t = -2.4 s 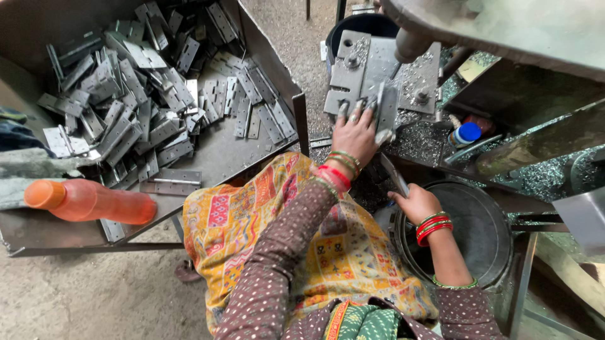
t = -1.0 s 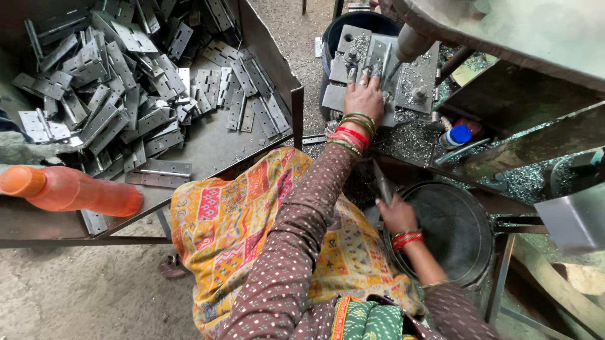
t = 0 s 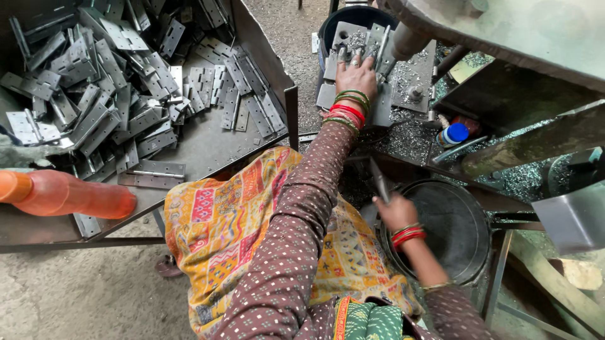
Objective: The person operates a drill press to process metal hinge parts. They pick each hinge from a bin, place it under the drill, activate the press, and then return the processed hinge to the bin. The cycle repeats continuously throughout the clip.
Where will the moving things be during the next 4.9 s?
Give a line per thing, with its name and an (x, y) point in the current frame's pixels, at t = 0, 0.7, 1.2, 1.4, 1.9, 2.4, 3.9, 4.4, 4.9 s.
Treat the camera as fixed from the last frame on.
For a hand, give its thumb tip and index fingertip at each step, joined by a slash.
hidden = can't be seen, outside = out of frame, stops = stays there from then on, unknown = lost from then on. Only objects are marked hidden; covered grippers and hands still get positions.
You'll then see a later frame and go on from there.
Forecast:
metal drill press lever: (378, 178) (395, 172) (398, 177) (396, 175) (382, 171) (381, 171) (377, 180) stops
steel hinge: (263, 113) (263, 113) (269, 112) (264, 111) (344, 83) (373, 96) (374, 76) (380, 64) (380, 51)
left hand: (371, 79)/(369, 80) (269, 128)/(254, 118) (278, 123)/(261, 113) (261, 118)/(247, 106) (332, 105)/(317, 74) (375, 120)/(364, 113) (366, 107)/(362, 101) (370, 100)/(368, 98) (367, 89)/(367, 89)
right hand: (372, 195)/(389, 202) (390, 191)/(408, 203) (394, 196)/(412, 208) (391, 194)/(406, 204) (381, 191)/(396, 195) (380, 189)/(396, 194) (368, 194)/(381, 198) (368, 195)/(383, 198) (370, 196)/(387, 198)

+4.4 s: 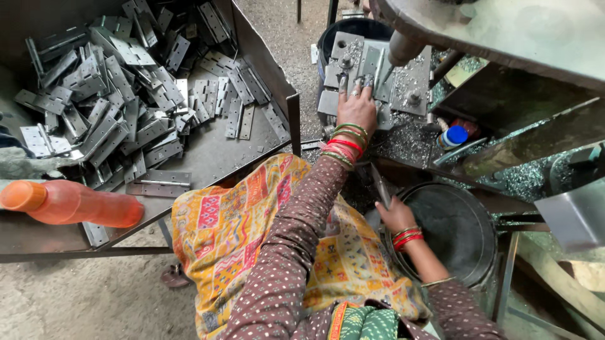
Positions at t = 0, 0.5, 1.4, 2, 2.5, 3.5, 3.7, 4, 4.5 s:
metal drill press lever: (380, 185) (378, 185) (383, 172) (386, 174) (383, 183) (383, 182) (388, 174) (385, 184) (408, 173)
steel hinge: (378, 71) (377, 58) (356, 93) (373, 102) (374, 93) (377, 71) (377, 61) (377, 54) (377, 54)
left hand: (369, 106)/(367, 104) (366, 96)/(366, 96) (384, 107)/(381, 102) (381, 121)/(366, 111) (370, 115)/(365, 107) (369, 108)/(369, 104) (369, 97)/(369, 93) (369, 112)/(369, 102) (235, 119)/(221, 108)
right hand: (372, 199)/(387, 202) (373, 201)/(390, 202) (382, 191)/(399, 197) (385, 190)/(402, 199) (379, 198)/(389, 196) (375, 201)/(393, 208) (384, 195)/(402, 200) (375, 199)/(390, 201) (403, 193)/(423, 204)

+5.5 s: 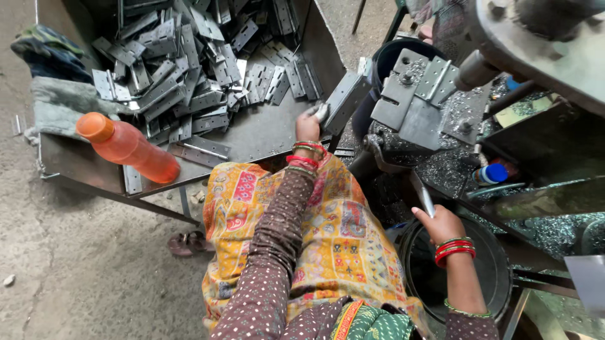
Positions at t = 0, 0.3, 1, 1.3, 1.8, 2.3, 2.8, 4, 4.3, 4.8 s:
metal drill press lever: (421, 192) (416, 194) (414, 196) (400, 207) (401, 207) (402, 207) (402, 208) (412, 199) (409, 195) (410, 195)
steel hinge: (345, 102) (375, 111) (422, 115) (423, 112) (425, 101) (433, 93) (437, 82) (419, 144) (433, 113) (413, 118)
left hand: (328, 97)/(329, 92) (356, 116)/(357, 107) (409, 140)/(411, 126) (404, 140)/(404, 131) (410, 128)/(409, 120) (416, 123)/(413, 122) (412, 114)/(414, 112) (405, 162)/(406, 155) (431, 130)/(428, 125) (415, 147)/(398, 127)
right hand: (415, 208)/(429, 221) (409, 208)/(423, 219) (407, 209)/(425, 217) (395, 220)/(407, 226) (395, 219)/(411, 223) (397, 218)/(412, 222) (395, 219)/(409, 224) (403, 213)/(420, 219) stops

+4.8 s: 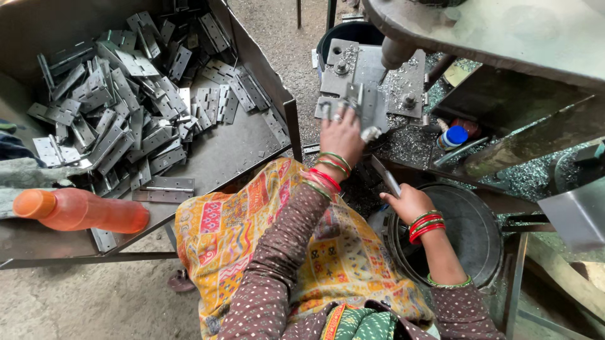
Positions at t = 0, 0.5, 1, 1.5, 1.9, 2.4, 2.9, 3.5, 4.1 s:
metal drill press lever: (385, 176) (385, 186) (382, 187) (388, 177) (391, 173) (387, 179) (386, 183) (393, 176) (424, 170)
steel hinge: (360, 104) (370, 97) (370, 94) (368, 83) (369, 87) (371, 81) (373, 75) (371, 61) (371, 61)
steel hinge: (167, 159) (167, 159) (167, 159) (167, 159) (167, 159) (167, 159) (167, 159) (167, 159) (156, 143)
left hand: (373, 130)/(353, 114) (364, 123)/(363, 115) (365, 119)/(365, 109) (366, 108)/(361, 104) (366, 112)/(364, 104) (366, 110)/(366, 105) (368, 113)/(368, 113) (355, 119)/(354, 107) (187, 147)/(179, 140)
right hand: (381, 195)/(401, 198) (380, 204)/(394, 205) (377, 198)/(394, 199) (387, 197)/(403, 201) (392, 195)/(408, 198) (384, 197)/(401, 199) (381, 201)/(399, 203) (385, 199)/(406, 213) (425, 194)/(441, 201)

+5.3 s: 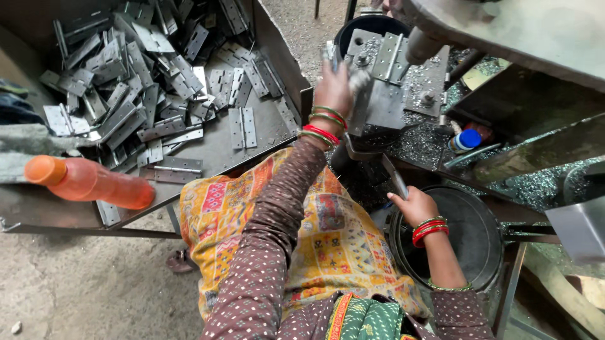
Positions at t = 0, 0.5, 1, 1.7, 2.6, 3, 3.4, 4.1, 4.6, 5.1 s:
metal drill press lever: (393, 176) (395, 175) (389, 188) (392, 181) (389, 187) (397, 174) (394, 176) (394, 171) (396, 173) (389, 186)
steel hinge: (338, 64) (386, 103) (387, 92) (389, 79) (394, 66) (393, 58) (393, 61) (366, 96) (382, 106) (388, 90)
left hand: (348, 77)/(343, 65) (395, 131)/(377, 117) (393, 115)/(378, 108) (383, 107)/(379, 104) (387, 103)/(383, 103) (381, 94)/(380, 97) (380, 96)/(380, 97) (395, 104)/(392, 94) (389, 137)/(370, 118) (387, 113)/(380, 108)

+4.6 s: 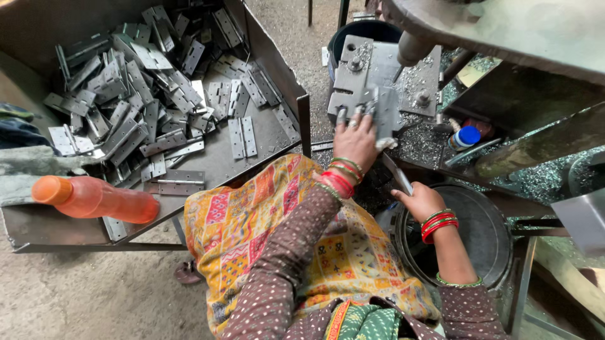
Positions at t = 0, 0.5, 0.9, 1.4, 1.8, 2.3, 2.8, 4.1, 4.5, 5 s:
metal drill press lever: (397, 174) (392, 187) (397, 179) (399, 175) (399, 176) (405, 180) (424, 176) (396, 174) stops
steel hinge: (378, 109) (383, 93) (383, 81) (387, 71) (387, 66) (386, 57) stops
steel hinge: (242, 137) (242, 137) (242, 137) (242, 137) (242, 137) (242, 137) (254, 131) (362, 108) (383, 99) (382, 92)
left hand: (388, 138)/(367, 121) (384, 115)/(378, 110) (384, 104)/(378, 97) (385, 101)/(383, 97) (378, 106)/(379, 100) (343, 115)/(336, 97) (261, 141)/(245, 125) (363, 137)/(353, 116) (379, 125)/(375, 115) (378, 122)/(372, 112)
right hand: (392, 192)/(409, 199) (385, 203)/(401, 203) (391, 197)/(407, 198) (394, 196)/(413, 200) (395, 195)/(412, 200) (399, 198)/(413, 207) (421, 196)/(440, 207) (392, 190)/(410, 196) (393, 191)/(412, 196) (396, 195)/(411, 199)

